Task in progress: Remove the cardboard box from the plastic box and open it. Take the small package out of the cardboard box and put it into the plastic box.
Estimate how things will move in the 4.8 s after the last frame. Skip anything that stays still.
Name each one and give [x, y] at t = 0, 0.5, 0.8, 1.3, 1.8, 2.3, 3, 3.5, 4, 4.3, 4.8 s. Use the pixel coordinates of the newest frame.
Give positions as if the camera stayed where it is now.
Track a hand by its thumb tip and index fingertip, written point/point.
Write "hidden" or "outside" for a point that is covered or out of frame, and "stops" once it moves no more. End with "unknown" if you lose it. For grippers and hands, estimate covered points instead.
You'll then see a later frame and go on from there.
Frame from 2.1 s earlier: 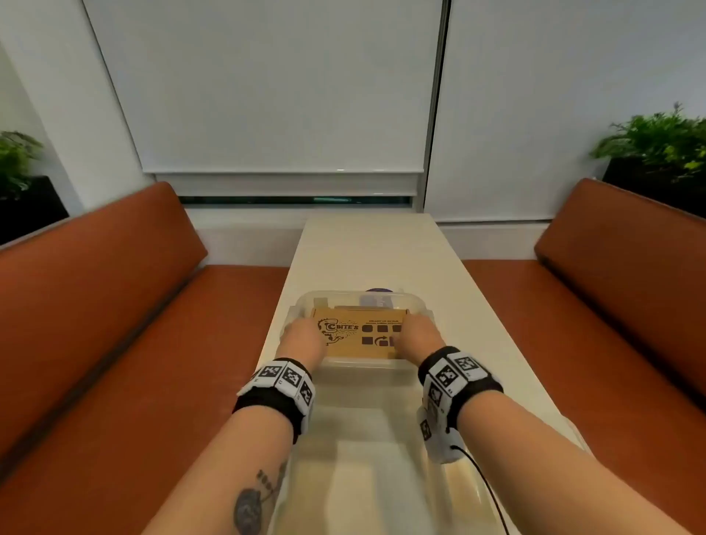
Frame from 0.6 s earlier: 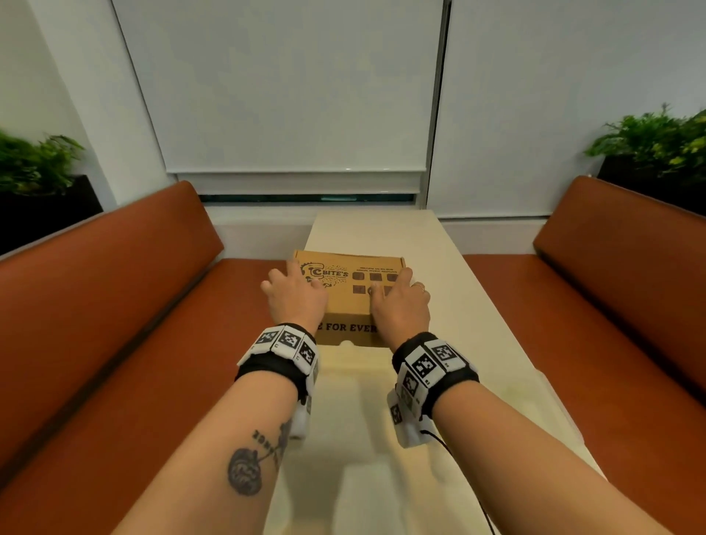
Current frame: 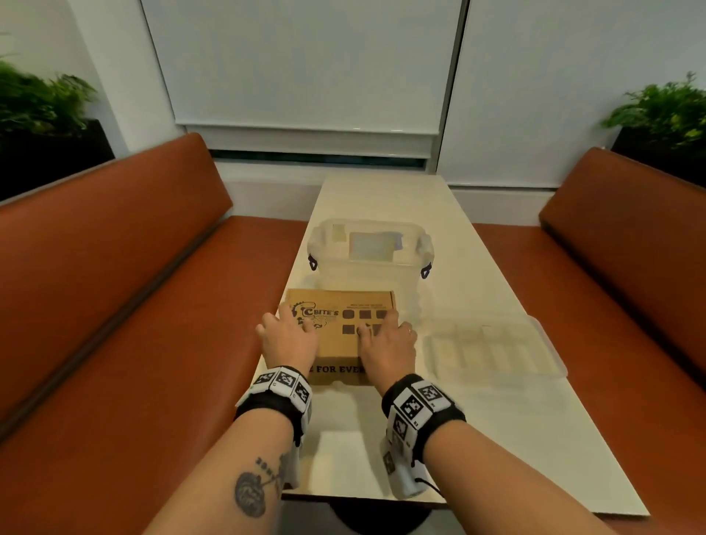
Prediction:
brown cardboard box: [341, 334] [350, 357] [352, 353] [353, 324] [353, 327] stops
bunch of white packets: hidden hidden hidden hidden hidden hidden hidden hidden hidden [360, 313] [335, 323]
left hand: [305, 316]/[286, 304] [319, 347]/[302, 329] [311, 325]/[290, 333] [327, 255]/[307, 247] [297, 255]/[302, 257] [297, 261]/[294, 268] [332, 317]/[325, 320] [330, 343]/[331, 343] [323, 317]/[322, 335] [339, 305]/[354, 352] [341, 320]/[343, 318]
right hand: [365, 323]/[385, 315] [375, 348]/[394, 341] [394, 323]/[412, 326] [403, 261]/[426, 246] [422, 276]/[417, 269] [412, 278]/[417, 279] [363, 345]/[358, 342] [344, 389]/[335, 364] [363, 351]/[357, 344] [369, 318]/[371, 317] [346, 331]/[348, 321]

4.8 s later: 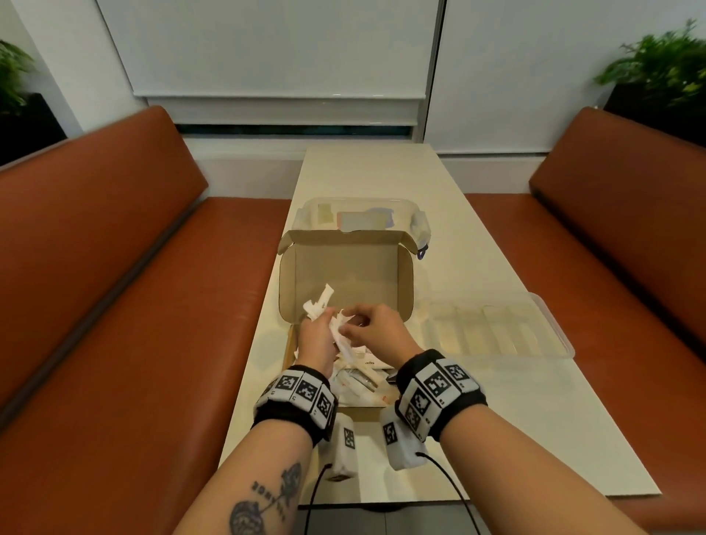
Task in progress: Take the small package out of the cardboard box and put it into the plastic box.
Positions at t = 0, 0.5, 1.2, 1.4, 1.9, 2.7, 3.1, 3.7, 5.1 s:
bunch of white packets: [328, 317] [337, 321] [351, 318] [331, 313] [353, 285] [431, 300] [428, 312] [427, 312] [435, 297]
white stick packet: [324, 297] [342, 300] [374, 296] [381, 280] [389, 283] [460, 318] [441, 332] [439, 335] hidden
left hand: [334, 313]/[336, 309] [342, 315]/[347, 312] [368, 316]/[373, 318] [344, 315]/[354, 314] [381, 284]/[376, 288] [439, 304]/[438, 315] [426, 322]/[420, 326] [430, 323]/[420, 328] [448, 304]/[445, 303]
right hand: [340, 326]/[342, 314] [357, 318]/[359, 317] [375, 285]/[382, 301] [388, 258]/[389, 274] [400, 280]/[404, 285] [456, 315]/[461, 318] [446, 328]/[442, 324] [439, 344]/[437, 323] [472, 296]/[471, 298]

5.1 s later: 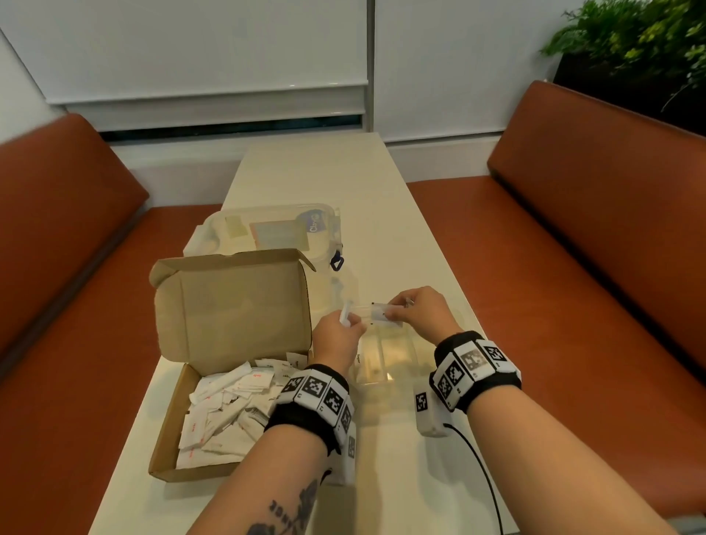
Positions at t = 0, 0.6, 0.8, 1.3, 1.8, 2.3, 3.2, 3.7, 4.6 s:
bunch of white packets: [346, 315] [343, 329] [344, 328] [344, 326] [346, 326] [358, 306] [345, 309] [357, 307] [351, 322]
small square white packet: [383, 312] [385, 325] [385, 329] [386, 331] [387, 330] [390, 332] [390, 332] [390, 332] hidden
small square white packet: hidden hidden hidden hidden hidden hidden [376, 312] [383, 300] [391, 332]
left hand: [361, 322]/[359, 321] [344, 345]/[341, 345] [344, 345]/[340, 344] [344, 346]/[340, 344] [344, 347]/[342, 344] [362, 303]/[358, 320] [361, 310]/[359, 311] [379, 307]/[376, 319] [351, 330]/[360, 325]
right hand: [385, 311]/[386, 312] [398, 323]/[396, 323] [398, 324]/[395, 324] [396, 317]/[388, 321] [399, 321]/[394, 311] [401, 290]/[391, 285] [390, 316]/[391, 309] [392, 306]/[393, 305] [399, 329]/[397, 330]

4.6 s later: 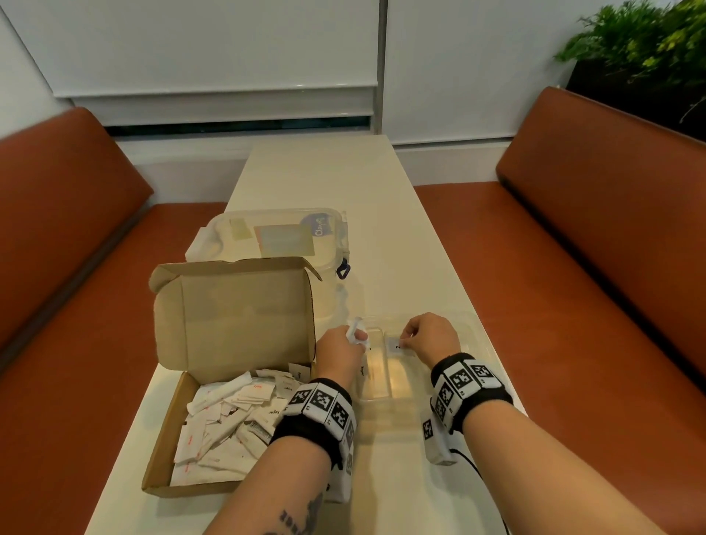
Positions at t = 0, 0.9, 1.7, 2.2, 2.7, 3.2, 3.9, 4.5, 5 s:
bunch of white packets: [356, 333] [357, 332] [356, 323] [345, 332] [346, 331] [342, 313] [334, 313] [338, 307] [358, 318]
small square white packet: hidden [363, 335] [391, 337] [396, 351] [395, 347] [398, 352] stops
left hand: [356, 342]/[365, 337] [358, 342]/[355, 331] [366, 332]/[363, 321] [351, 349]/[345, 343] [350, 349]/[343, 342] [344, 309]/[355, 316] [338, 308]/[349, 317] [363, 311]/[363, 312] [384, 317]/[383, 322]
right hand: [406, 341]/[404, 342] [392, 334]/[395, 328] [393, 337]/[395, 335] [401, 351]/[404, 347] [401, 344]/[405, 336] [370, 321]/[380, 336] [390, 310]/[393, 302] [385, 326]/[390, 320] [388, 298]/[398, 289]

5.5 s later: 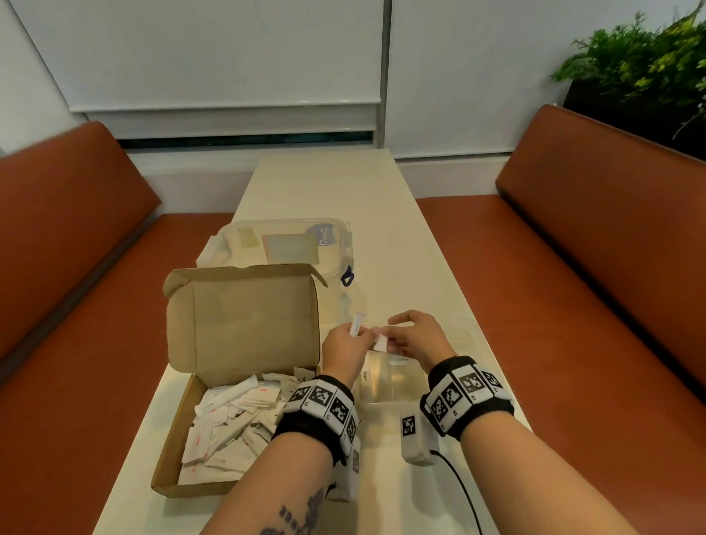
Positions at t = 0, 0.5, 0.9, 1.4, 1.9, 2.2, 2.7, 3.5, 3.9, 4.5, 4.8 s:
bunch of white packets: [356, 325] [343, 336] [344, 336] [345, 336] [348, 323] hidden hidden hidden hidden hidden hidden
white stick packet: [381, 343] [377, 365] [374, 382] [375, 381] stops
white stick packet: hidden hidden hidden hidden hidden [355, 318] [367, 325] [366, 374] [365, 375] [371, 376] [371, 376]
left hand: [375, 327]/[371, 336] [350, 350]/[344, 350] [351, 351]/[343, 352] [354, 352]/[344, 351] [333, 313]/[345, 325] [354, 314]/[349, 297] [355, 318]/[347, 314] [353, 355]/[348, 348] [353, 357]/[349, 352] stops
right hand: [384, 333]/[390, 324] [377, 363]/[372, 361] [383, 365]/[371, 360] [380, 376]/[373, 361] [374, 339]/[371, 342] [355, 338]/[366, 334] [390, 326]/[392, 322] [380, 358]/[378, 353] [385, 354]/[378, 358] [387, 356]/[386, 355] [382, 363]/[381, 358]

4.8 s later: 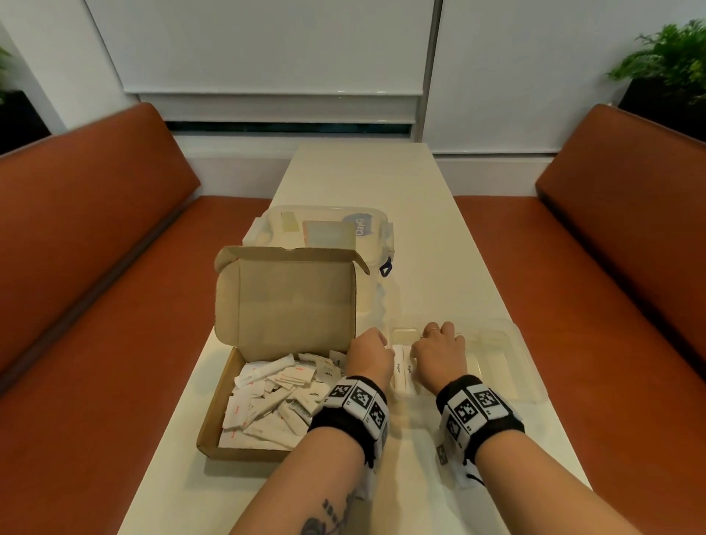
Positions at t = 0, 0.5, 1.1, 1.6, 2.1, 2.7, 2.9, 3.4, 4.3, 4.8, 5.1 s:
bunch of white packets: hidden hidden hidden hidden hidden hidden [295, 360] [295, 345] [331, 336] [405, 332] [411, 332]
white stick packet: hidden hidden hidden hidden [287, 336] [297, 347] [313, 340] [335, 336] [380, 333] [454, 315] [468, 323]
left hand: [386, 347]/[383, 343] [312, 338]/[310, 349] [265, 414]/[261, 388] [280, 414]/[271, 387] [270, 368]/[269, 358] [299, 382]/[310, 373] [297, 376]/[306, 360] [306, 352]/[310, 349] [340, 332]/[341, 327] [420, 335]/[412, 321] [411, 328]/[403, 315]
right hand: [416, 355]/[414, 350] [331, 356]/[331, 362] [288, 428]/[298, 406] [294, 433]/[295, 392] [299, 384]/[303, 363] [285, 354]/[279, 344] [312, 323]/[306, 330] [317, 330]/[320, 325] [359, 327]/[358, 331] [426, 324]/[431, 322] [441, 327]/[448, 330]

